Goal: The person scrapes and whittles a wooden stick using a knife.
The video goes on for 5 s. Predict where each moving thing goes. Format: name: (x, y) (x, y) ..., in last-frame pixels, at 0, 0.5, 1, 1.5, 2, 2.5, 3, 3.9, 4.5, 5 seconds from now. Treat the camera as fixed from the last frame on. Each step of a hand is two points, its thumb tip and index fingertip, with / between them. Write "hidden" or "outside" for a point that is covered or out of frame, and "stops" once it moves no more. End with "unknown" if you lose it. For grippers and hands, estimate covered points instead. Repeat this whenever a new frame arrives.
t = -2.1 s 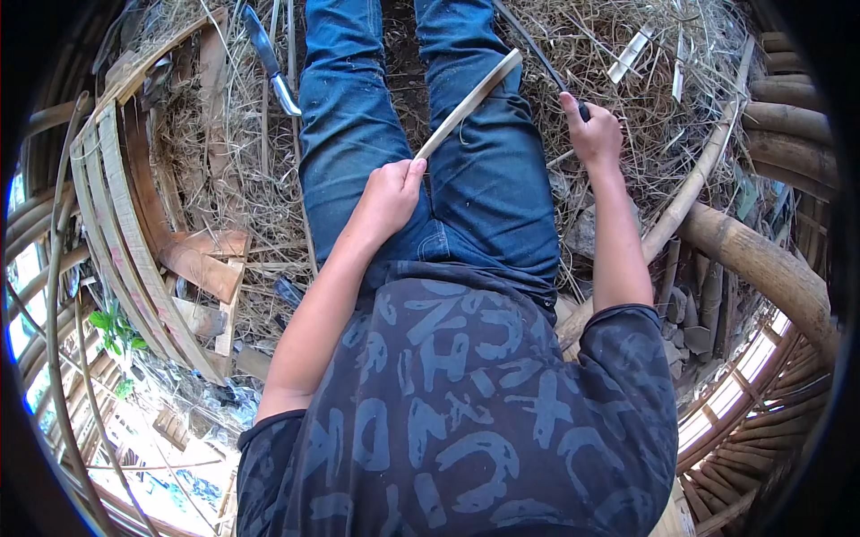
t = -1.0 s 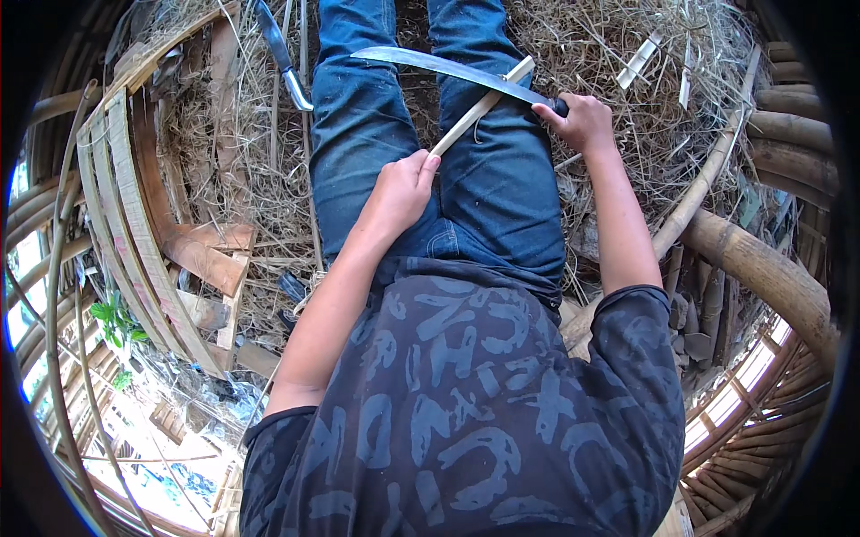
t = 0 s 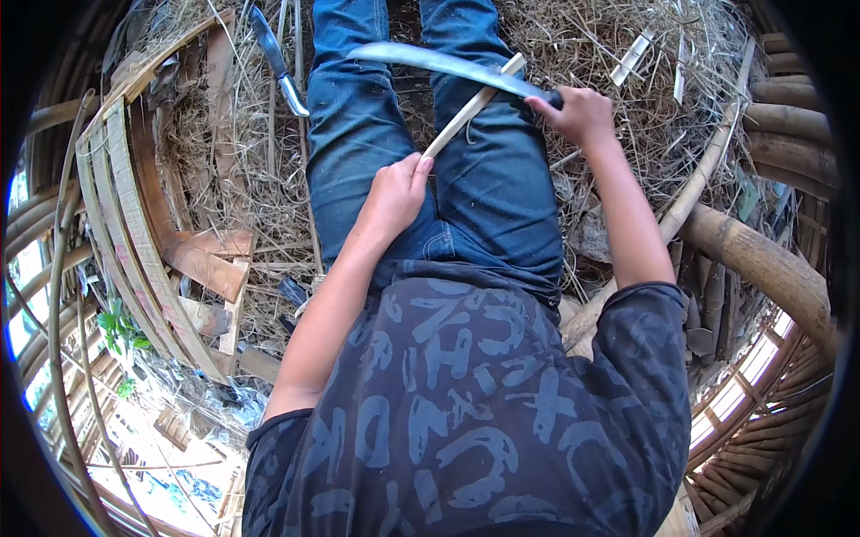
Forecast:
long machete with black handle: (454, 67) (461, 60) (443, 74) (441, 97) (499, 30) (490, 49) (418, 89) (430, 89) (532, 36) (442, 45)
right hand: (524, 101)/(562, 108) (523, 102)/(559, 109) (512, 110)/(551, 111) (515, 120)/(552, 113) (546, 82)/(574, 98) (527, 127)/(542, 154) (485, 121)/(524, 121) (505, 105)/(543, 105) (555, 91)/(571, 118) (506, 85)/(540, 97)

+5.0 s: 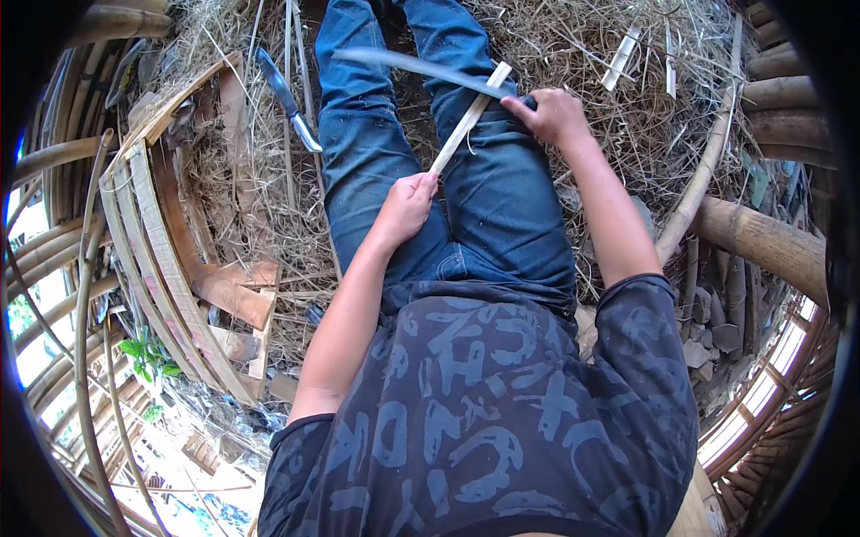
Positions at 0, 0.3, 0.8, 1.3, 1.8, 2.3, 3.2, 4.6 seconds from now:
long machete with black handle: (437, 72) (469, 55) (429, 102) (427, 111) (438, 114) (457, 116) (454, 102) (477, 81)
pale flat wooden stick: (461, 130) (463, 128) (476, 137) stops
left hand: (434, 172)/(432, 197) (433, 173)/(429, 199) (448, 179)/(435, 192) (447, 177)/(437, 194) (450, 179)/(439, 197) (452, 180)/(440, 196) (449, 179)/(439, 193) (442, 181)/(438, 195)
right hand: (502, 104)/(537, 111) (526, 96)/(556, 112) (501, 137)/(535, 144) (500, 136)/(534, 134) (508, 138)/(546, 133) (527, 137)/(565, 131) (523, 135)/(561, 134) (548, 114)/(581, 114)

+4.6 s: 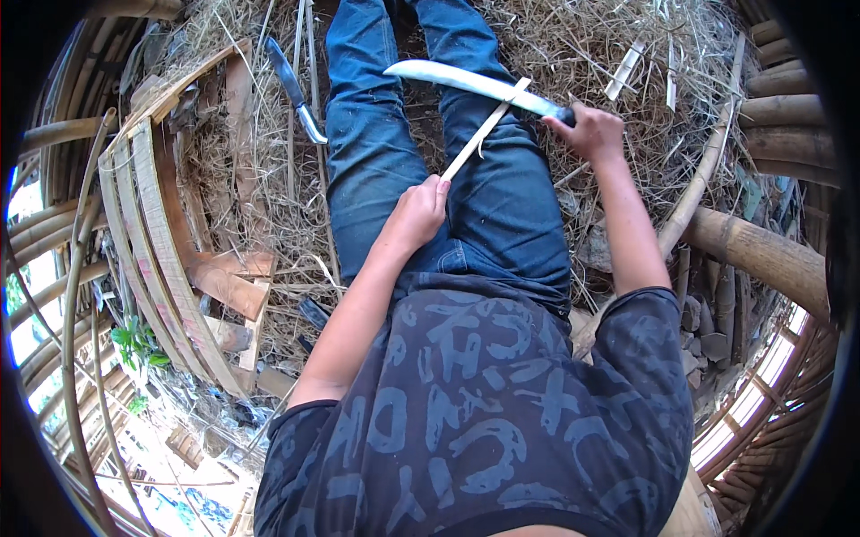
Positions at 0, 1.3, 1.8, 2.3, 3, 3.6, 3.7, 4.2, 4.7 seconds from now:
long machete with black handle: (481, 85) (480, 78) (472, 86) (461, 73) (445, 97) (463, 82) (430, 100) (460, 93) (579, 98)
pale flat wooden stick: (477, 138) (442, 185) (442, 185) (476, 124) (477, 130) (479, 129) (477, 131) (481, 137) (467, 125)
left hand: (443, 179)/(438, 193) (568, 512)/(608, 482) (545, 461)/(573, 435) (448, 151)/(443, 179) (453, 154)/(446, 178) (455, 157)/(445, 176) (454, 157)/(445, 175) (452, 162)/(442, 181) (440, 157)/(437, 176)
right hand: (548, 119)/(580, 121) (510, 149)/(532, 155) (503, 147)/(533, 147) (512, 136)/(531, 152) (511, 131)/(544, 132) (517, 131)/(547, 138) (498, 133)/(533, 133) (527, 125)/(563, 125) (595, 131)/(598, 157)

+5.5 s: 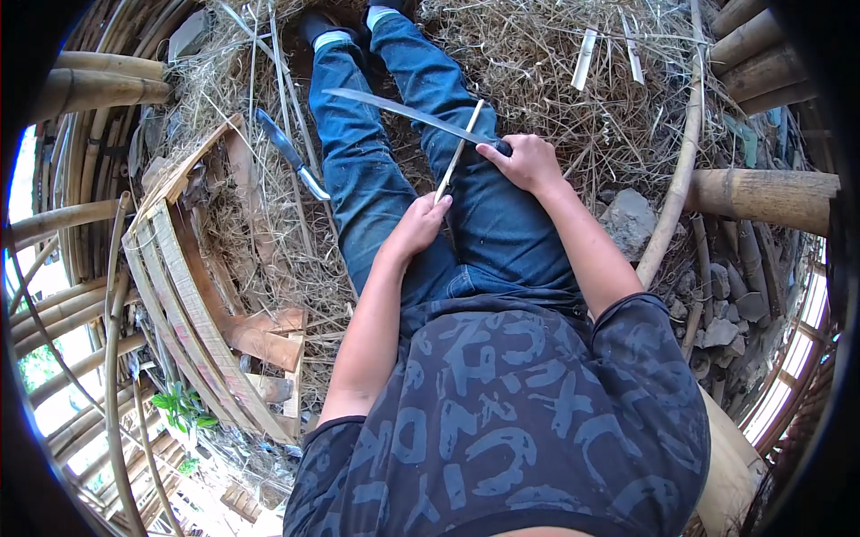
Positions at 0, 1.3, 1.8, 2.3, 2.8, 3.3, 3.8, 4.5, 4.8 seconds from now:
long machete with black handle: (423, 118) (446, 118) (437, 127) (545, 87) (428, 116) (480, 77) (441, 108) (480, 84) (599, 84)
right hand: (479, 148)/(510, 155) (508, 141)/(545, 135) (507, 134)/(539, 123) (559, 114)/(574, 139) (492, 132)/(527, 129) (532, 129)/(553, 148) (501, 132)/(534, 130) (543, 113)/(569, 124) (595, 110)/(608, 136)

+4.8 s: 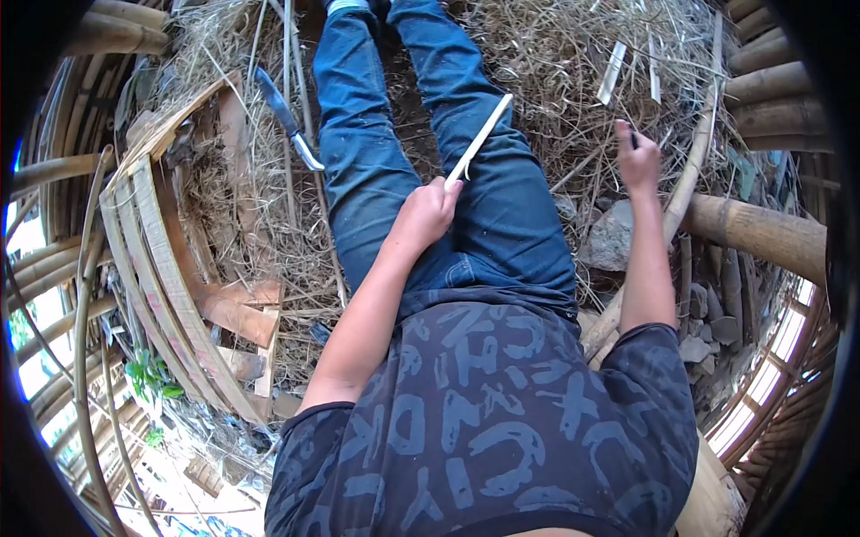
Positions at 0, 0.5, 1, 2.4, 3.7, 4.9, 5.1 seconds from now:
long machete with black handle: (622, 97) (444, 109) (555, 78) (472, 102) (393, 98) (382, 112) (379, 153)
pale flat wooden stick: (473, 149) (478, 152) (470, 157) (457, 161) (481, 135) (469, 120) (454, 130)
left hand: (457, 183)/(444, 196) (462, 185)/(444, 196) (454, 191)/(438, 203) (437, 189)/(439, 210) (449, 193)/(442, 231) (430, 201)/(434, 228) (423, 207)/(431, 230)
right hand: (615, 121)/(620, 147) (506, 140)/(538, 143) (594, 123)/(613, 137) (522, 160)/(539, 168) (479, 193)/(507, 171) (478, 193)/(502, 174) (482, 192)/(515, 169)

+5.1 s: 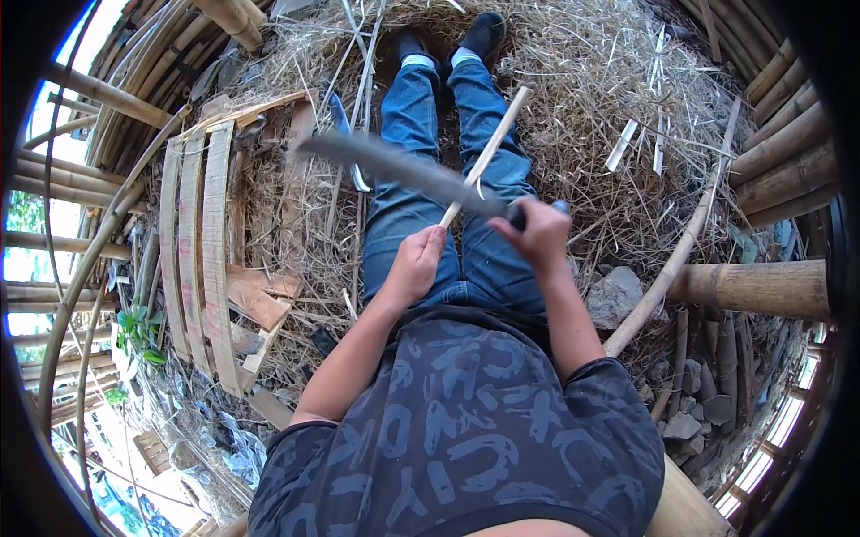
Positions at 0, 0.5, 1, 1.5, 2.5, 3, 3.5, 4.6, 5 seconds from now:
long machete with black handle: (419, 175) (438, 135) (438, 149) (440, 150) (455, 149) (434, 176) (446, 149) (465, 130) (470, 125)
pale flat wooden stick: (478, 168) (496, 165) (493, 166) (491, 171) (504, 174) (496, 177) stops
left hand: (444, 223)/(446, 245) (455, 225)/(454, 251) (457, 207)/(456, 237) (459, 210)/(457, 242) (465, 215)/(462, 247) (462, 217)/(461, 248) (462, 222)/(458, 252) (462, 221)/(462, 249) (462, 219)/(464, 247)
right hand: (491, 219)/(521, 209) (504, 211)/(533, 200) (497, 218)/(524, 211) (495, 222)/(518, 212) (505, 230)/(516, 226) (499, 227)/(528, 216) (503, 225)/(527, 221) (505, 220)/(513, 229) (505, 217)/(511, 234)

